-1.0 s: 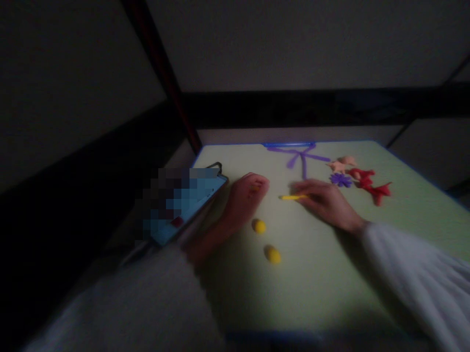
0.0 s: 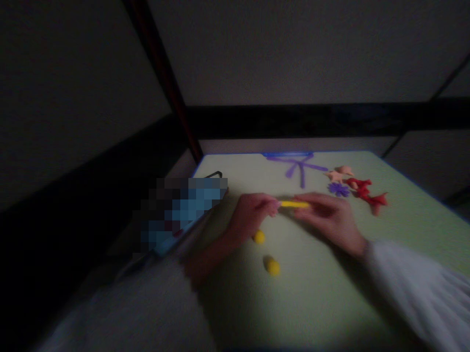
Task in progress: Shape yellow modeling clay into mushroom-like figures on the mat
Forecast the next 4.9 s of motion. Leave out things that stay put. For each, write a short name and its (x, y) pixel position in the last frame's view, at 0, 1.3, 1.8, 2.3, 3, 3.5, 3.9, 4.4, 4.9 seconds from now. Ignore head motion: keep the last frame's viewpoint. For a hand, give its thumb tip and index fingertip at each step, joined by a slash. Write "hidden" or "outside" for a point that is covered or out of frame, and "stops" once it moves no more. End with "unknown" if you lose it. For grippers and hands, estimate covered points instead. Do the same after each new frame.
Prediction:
yellow clay stick: (294, 204) (304, 227) (292, 207) (290, 205) (289, 208) (293, 210) (293, 214) (286, 207) (290, 206)
left hand: (278, 202)/(280, 211) (297, 223)/(290, 237) (285, 208)/(287, 201) (285, 212)/(286, 202) (285, 216)/(285, 207) (287, 210)/(286, 217) (294, 216)/(294, 223) (288, 209)/(288, 216) (288, 211)/(287, 225)
right hand: (295, 212)/(293, 200) (294, 229)/(283, 226) (302, 212)/(297, 209) (301, 208)/(300, 205) (299, 211)/(299, 209) (297, 214)/(292, 213) (296, 219)/(290, 211) (297, 223)/(282, 204) (291, 228)/(281, 205)

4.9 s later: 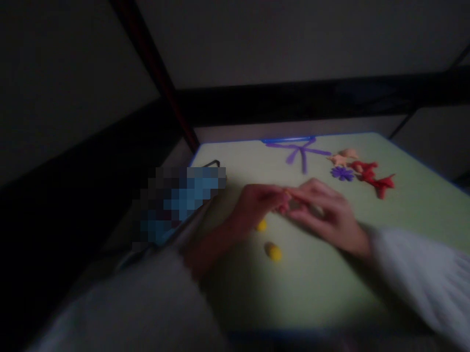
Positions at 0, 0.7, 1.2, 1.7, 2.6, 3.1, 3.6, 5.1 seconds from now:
yellow clay stick: (290, 192) (296, 189) (311, 184) (304, 184) (293, 183) (279, 185) (273, 195) (294, 202)
left hand: (288, 197)/(287, 212) (282, 177)/(295, 173) (309, 188)/(315, 164) (303, 192)/(293, 149) (300, 172)/(304, 155) (261, 163)/(277, 139) (252, 160)/(264, 134) (291, 204)/(291, 200)
right hand: (292, 215)/(280, 192) (296, 196)/(290, 189) (322, 136)/(290, 113) (313, 152)/(290, 120) (326, 141)/(294, 133) (302, 169)/(281, 144) (291, 176)/(264, 158) (301, 208)/(297, 200)

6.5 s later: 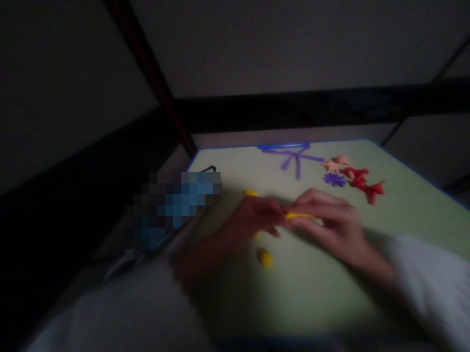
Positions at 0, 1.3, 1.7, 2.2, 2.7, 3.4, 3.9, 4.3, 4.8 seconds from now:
yellow clay stick: (300, 216) (297, 217) (295, 211) (293, 213) (299, 210) (294, 205) (292, 201) (291, 203) (290, 198)
left hand: (291, 219)/(286, 220) (289, 221)/(282, 232) (286, 208)/(285, 221) (291, 212)/(285, 229) (288, 206)/(285, 224) (288, 212)/(289, 199) (282, 206)/(282, 201) (284, 208)/(287, 200) (281, 204)/(281, 198)
right hand: (292, 222)/(285, 219) (290, 226)/(283, 217) (295, 217)/(287, 214) (294, 219)/(284, 218) (295, 216)/(286, 210) (295, 211)/(290, 205) (297, 205)/(295, 201) (295, 207)/(292, 203) (299, 202)/(299, 192)

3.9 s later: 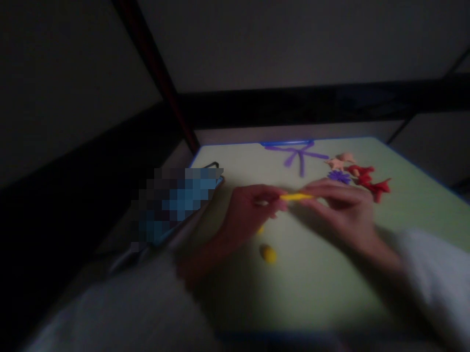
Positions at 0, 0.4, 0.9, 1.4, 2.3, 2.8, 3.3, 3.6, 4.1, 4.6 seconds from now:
yellow clay stick: (296, 198) (295, 200) (294, 195) (299, 197) (282, 193) (282, 190) (285, 196) (288, 200) (292, 206) (291, 194)
left hand: (285, 203)/(286, 197) (288, 205)/(291, 197) (285, 201)/(284, 195) (288, 206)/(288, 203) (286, 199)/(288, 204) (286, 198)/(289, 201) (284, 197)/(285, 205) (281, 193)/(281, 204) (290, 199)/(293, 213) (273, 187)/(276, 192)
right hand: (302, 202)/(299, 198) (300, 204)/(297, 199) (304, 199)/(304, 189) (303, 199)/(305, 192) (293, 221)/(281, 193) (294, 219)/(281, 192) (290, 221)/(277, 193) (287, 221)/(276, 192) (294, 211)/(292, 203) (302, 195)/(299, 193)

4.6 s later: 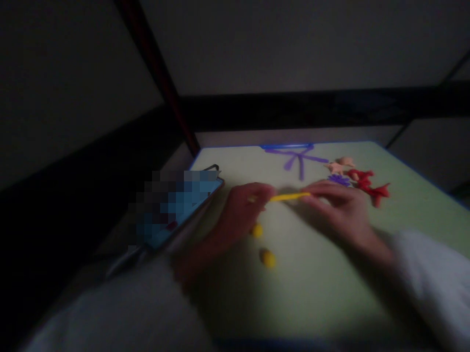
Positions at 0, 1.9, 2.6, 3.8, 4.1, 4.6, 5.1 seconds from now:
yellow clay ball: (257, 231) (257, 231) (257, 231) (257, 231) (256, 210) (267, 190) (286, 188)
yellow clay ball: (269, 259) (285, 222) (287, 226) (294, 230) (294, 230) (294, 229) (286, 222)
left hand: (272, 190)/(275, 195) (258, 190)/(261, 182) unknown
right hand: (301, 199)/(299, 196) (284, 226)/(269, 208) (286, 236)/(268, 220) (291, 237)/(282, 233) (292, 236)/(284, 234) (292, 237)/(286, 233) (287, 230)/(272, 212)

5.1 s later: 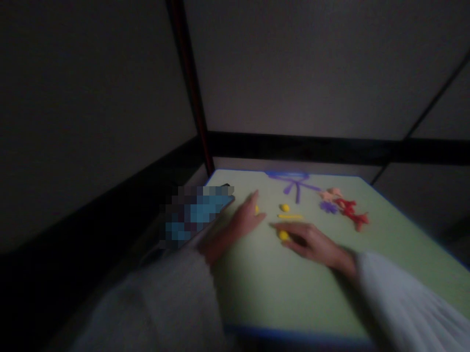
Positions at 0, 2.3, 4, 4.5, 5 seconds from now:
yellow clay ball: (283, 236) (282, 232) (266, 220) (258, 217) (268, 216)
small oblong yellow clay piece: (256, 209) (266, 212) (250, 212) hidden hidden
left hand: (262, 214)/(256, 191) (269, 207)/(267, 201) (271, 202)/(273, 199) unknown
right hand: (284, 243)/(272, 227) (294, 221)/(285, 214) (262, 222)/(265, 215) (262, 224)/(269, 200) (269, 221)/(268, 216)

